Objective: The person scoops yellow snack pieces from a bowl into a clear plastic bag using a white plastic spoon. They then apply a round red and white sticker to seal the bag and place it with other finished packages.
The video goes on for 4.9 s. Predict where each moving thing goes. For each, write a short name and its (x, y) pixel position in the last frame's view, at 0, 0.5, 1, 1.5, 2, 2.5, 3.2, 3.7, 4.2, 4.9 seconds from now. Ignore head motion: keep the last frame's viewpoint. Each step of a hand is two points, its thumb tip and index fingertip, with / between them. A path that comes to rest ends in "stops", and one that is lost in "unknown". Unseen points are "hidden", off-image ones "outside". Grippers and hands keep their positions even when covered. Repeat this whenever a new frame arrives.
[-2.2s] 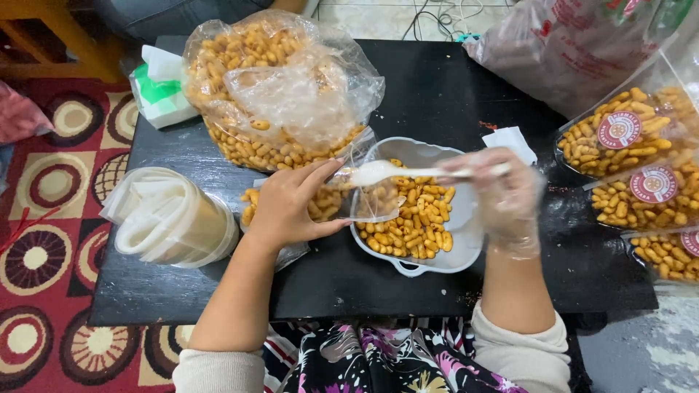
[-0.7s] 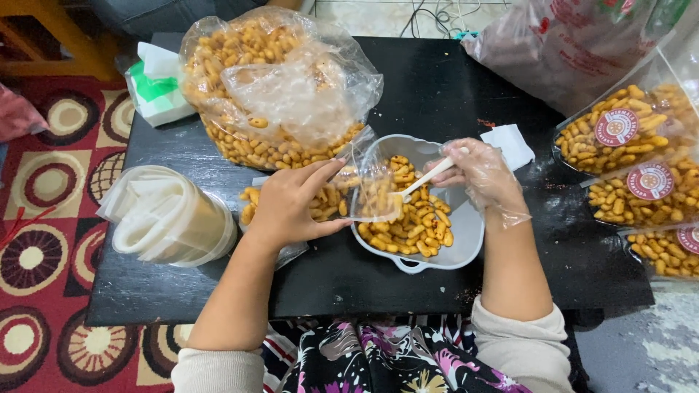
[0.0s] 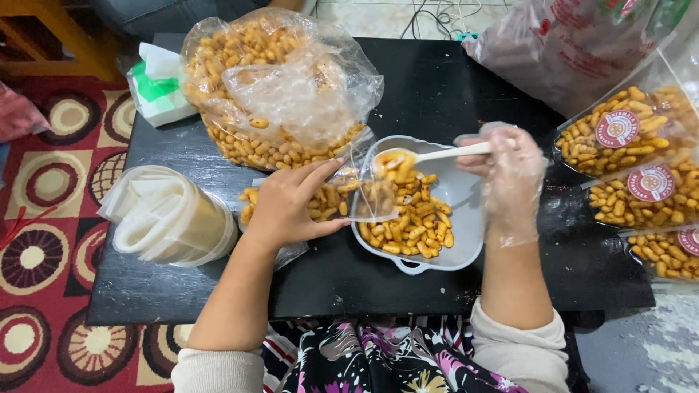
white plastic spoon: (435, 156) (463, 150) (426, 179) (422, 185) (450, 169) (400, 170) (419, 186) (404, 213) (428, 119) (428, 119)
gray plastic bowl: (418, 203) (418, 203) (418, 203) (418, 203) (418, 203) (418, 203) (418, 203) (418, 203) (418, 203) (441, 118)
clear stand-up snack pouch: (319, 199) (321, 199) (322, 199) (321, 199) (318, 197) (321, 195) (317, 180) (315, 174) (321, 174) (331, 182)
left hand: (346, 223)/(344, 161) (353, 221)/(343, 162) (350, 223)/(346, 163) (349, 221)/(344, 162) (344, 220)/(337, 158) (347, 216)/(335, 157) (336, 195)/(274, 146) (350, 200)/(266, 150) (353, 201)/(284, 164) (365, 212)/(290, 175)
right hand: (495, 137)/(495, 132) (525, 140)/(517, 143) (445, 152)/(441, 149) (441, 155)/(438, 152) (487, 141)/(486, 137) (451, 179)/(448, 174) (438, 201)/(430, 204) (409, 263)/(403, 252) (462, 204)/(512, 228) (486, 132)/(498, 113)

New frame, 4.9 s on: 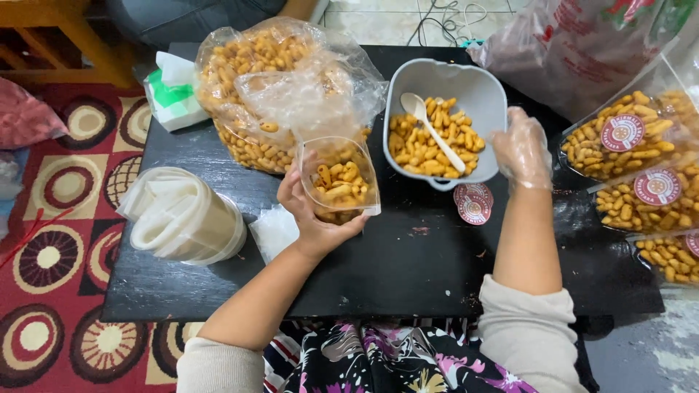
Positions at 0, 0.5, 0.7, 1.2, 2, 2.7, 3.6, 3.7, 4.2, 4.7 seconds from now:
gray plastic bowl: (446, 122) (439, 109) stops
clear stand-up snack pouch: (337, 183) (342, 183) (344, 184) (368, 181) (370, 174) (380, 177) (386, 190) (386, 190) (387, 195) (392, 191)
left hand: (370, 213)/(297, 176) (372, 217)/(299, 180) (377, 217)/(297, 181) (357, 218)/(319, 150) (366, 213)/(358, 170) (373, 225)/(372, 182) (384, 226)/(373, 184) (386, 219)/(372, 183) (381, 214)/(371, 192) (382, 229)/(378, 191)
right hand: (491, 136)/(503, 118) (478, 118)/(490, 105) (484, 107)/(503, 99) (379, 220)/(392, 197) (384, 208)/(389, 190) (374, 224)/(384, 176) (375, 224)/(388, 178) (377, 224)/(388, 182) (386, 225)/(394, 190) (426, 195)/(430, 192)

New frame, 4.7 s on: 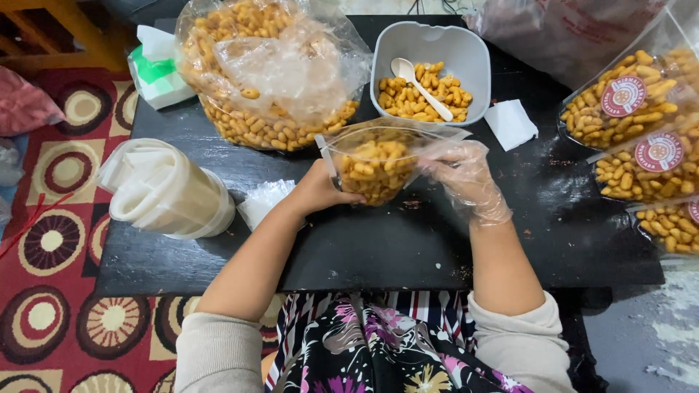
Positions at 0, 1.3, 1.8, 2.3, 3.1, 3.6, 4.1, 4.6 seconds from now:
small clear plastic sleeve: hidden hidden hidden hidden hidden hidden (345, 216) (373, 226)
left hand: (369, 201)/(365, 164) (278, 226)/(266, 199) (284, 226)/(264, 197) (300, 234)/(273, 210) (286, 225)/(295, 219) (273, 215)/(284, 203) (333, 198)/(333, 184) (365, 218)/(368, 201)
right hand: (412, 165)/(416, 161) (465, 185)/(468, 165) (469, 185)/(467, 167) (468, 183)/(469, 166) (467, 185)/(467, 164) (464, 185)/(465, 166) (453, 191)/(451, 169) (428, 198)/(433, 195)

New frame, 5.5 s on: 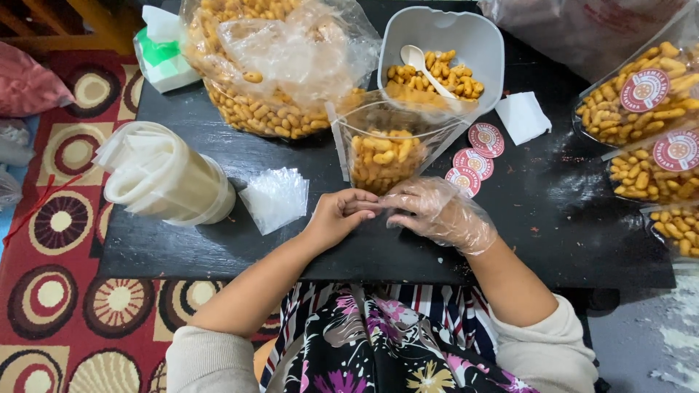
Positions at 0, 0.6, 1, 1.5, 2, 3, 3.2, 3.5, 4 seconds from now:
left hand: (374, 214)/(376, 197) (374, 218)/(375, 216) (352, 214)/(352, 209) (357, 205)/(358, 197) (363, 213)/(377, 206) (381, 207)/(375, 195) stops
right hand: (386, 219)/(381, 204) (395, 234)/(388, 220) (400, 222)/(394, 213) (397, 229)/(396, 215) (390, 211)/(391, 206) (386, 212)/(384, 204) stops

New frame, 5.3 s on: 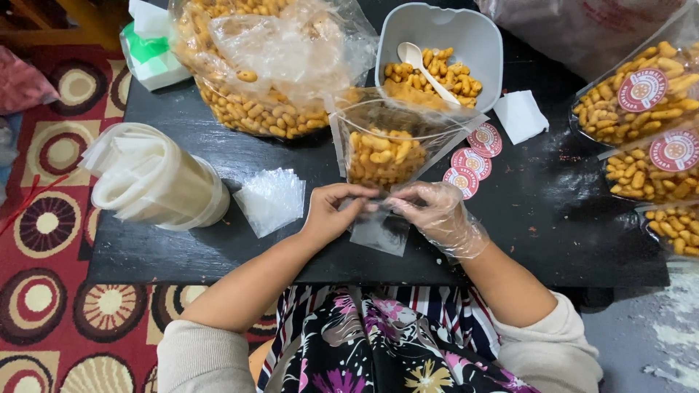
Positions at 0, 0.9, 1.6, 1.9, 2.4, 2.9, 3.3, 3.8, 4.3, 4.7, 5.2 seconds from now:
left hand: (368, 200)/(376, 196) (374, 198)/(369, 195) (374, 197)/(370, 194) (375, 196)/(371, 194) (377, 203)/(376, 198) (374, 208)/(371, 210) (392, 245)/(372, 222) (368, 202)/(371, 200) (377, 203)/(371, 196) stops
right hand: (389, 200)/(392, 197) (387, 208)/(386, 203) (387, 208)/(384, 203) (382, 211)/(382, 203) (389, 213)/(389, 203) (390, 212)/(394, 213) (387, 219)/(385, 209) (388, 205)/(390, 199) (387, 209)/(386, 203) stops

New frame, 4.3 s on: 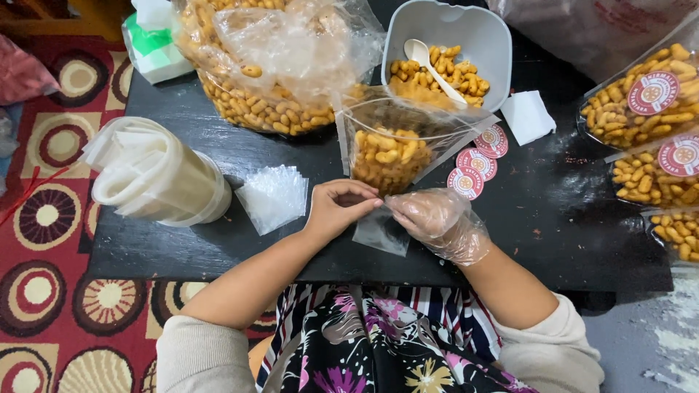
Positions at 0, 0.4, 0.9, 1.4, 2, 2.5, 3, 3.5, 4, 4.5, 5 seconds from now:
small clear plastic sleeve: (378, 214) (378, 214) (378, 213) (371, 216) (356, 219) (357, 218) (355, 220) (358, 218) (361, 217) (365, 217) (378, 214)
round red and white sticker: (465, 182) (465, 182) (465, 182) (465, 182) (465, 182) (463, 183) (458, 203) (390, 203) (384, 204) (393, 204) (381, 211)
right hand: (391, 209)/(390, 203) (390, 208)/(390, 203) (389, 207)/(389, 203) (382, 212)/(386, 201) (471, 162)/(477, 157) (460, 192)/(457, 160) (450, 199)/(451, 192) (396, 206)/(405, 203) (392, 208)/(398, 206) (397, 211)/(403, 196) (394, 210)/(399, 203)

